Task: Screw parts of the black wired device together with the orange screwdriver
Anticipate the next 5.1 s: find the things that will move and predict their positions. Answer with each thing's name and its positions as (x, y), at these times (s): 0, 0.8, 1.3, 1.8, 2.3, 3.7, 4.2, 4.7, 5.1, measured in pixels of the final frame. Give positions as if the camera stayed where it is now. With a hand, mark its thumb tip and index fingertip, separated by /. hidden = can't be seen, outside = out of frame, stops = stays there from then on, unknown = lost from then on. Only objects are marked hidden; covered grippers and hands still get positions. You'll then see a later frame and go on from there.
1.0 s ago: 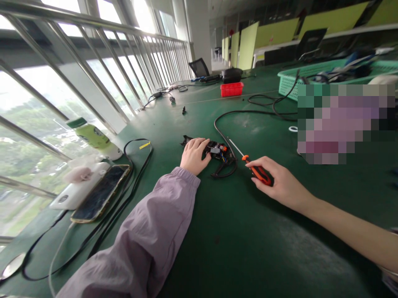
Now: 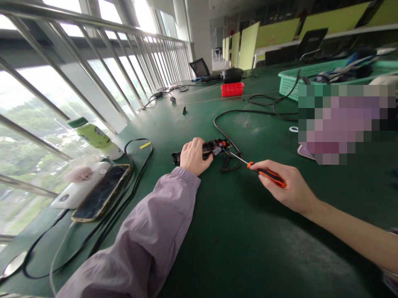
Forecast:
orange and black screwdriver: (259, 170) (258, 173) (255, 176) (255, 176) (257, 174) (256, 167) stops
right hand: (260, 176)/(252, 171) (260, 180)/(250, 176) (258, 183)/(247, 179) (258, 183)/(247, 178) (260, 180)/(249, 176) (267, 174)/(261, 162) (265, 174)/(263, 161) stops

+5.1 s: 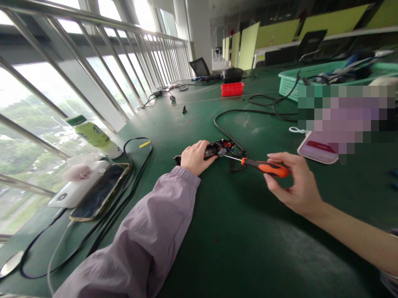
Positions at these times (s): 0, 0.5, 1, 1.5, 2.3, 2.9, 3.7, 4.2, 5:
right hand: (266, 175)/(266, 159) (266, 175)/(268, 158) (265, 175)/(266, 159) (263, 177)/(262, 165) (263, 177)/(264, 163) (261, 175)/(256, 165) (264, 175)/(263, 161) (263, 176)/(265, 160) (259, 179)/(259, 166)

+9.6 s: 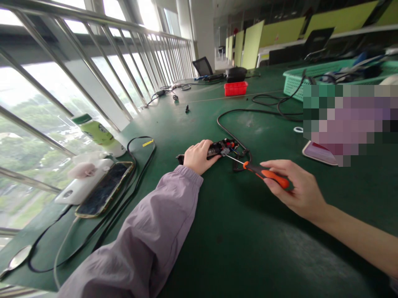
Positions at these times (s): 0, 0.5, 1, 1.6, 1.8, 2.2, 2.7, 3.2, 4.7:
orange and black screwdriver: (257, 171) (258, 165) (258, 165) (258, 173) (258, 163) (258, 165) (258, 163) (257, 169) (258, 167)
right hand: (265, 179)/(263, 168) (267, 178)/(266, 164) (267, 178)/(268, 164) (266, 179)/(262, 169) (269, 176)/(270, 159) (268, 177)/(268, 162) (270, 177)/(270, 161) (266, 179)/(264, 167) (267, 178)/(265, 165)

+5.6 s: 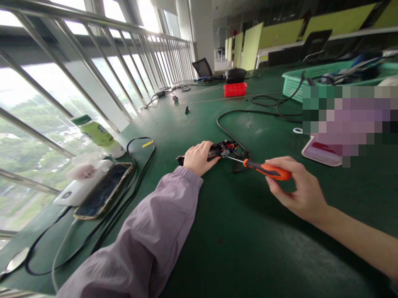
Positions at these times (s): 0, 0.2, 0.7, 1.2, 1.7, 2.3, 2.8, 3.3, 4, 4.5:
orange and black screwdriver: (257, 166) (258, 174) (258, 172) (262, 174) (261, 172) (261, 172) (262, 169) (263, 167) stops
right hand: (267, 179)/(266, 164) (264, 181)/(260, 172) (264, 180)/(257, 169) (263, 181)/(256, 174) (262, 179)/(255, 171) (262, 179)/(255, 171) (264, 178)/(262, 165) (272, 173)/(266, 164) (271, 173)/(271, 160) (270, 173)/(268, 161)

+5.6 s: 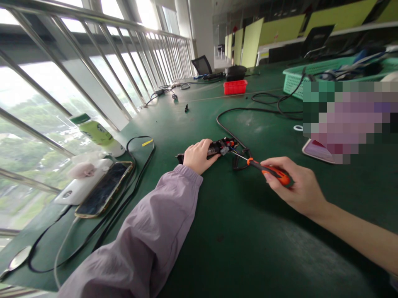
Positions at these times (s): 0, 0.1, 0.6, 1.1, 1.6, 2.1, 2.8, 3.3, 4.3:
right hand: (266, 174)/(263, 168) (265, 175)/(263, 169) (264, 176)/(261, 170) (265, 176)/(261, 170) (265, 176)/(262, 171) (268, 172)/(264, 166) (269, 170)/(271, 156) (268, 171)/(270, 159) (266, 172)/(264, 165)

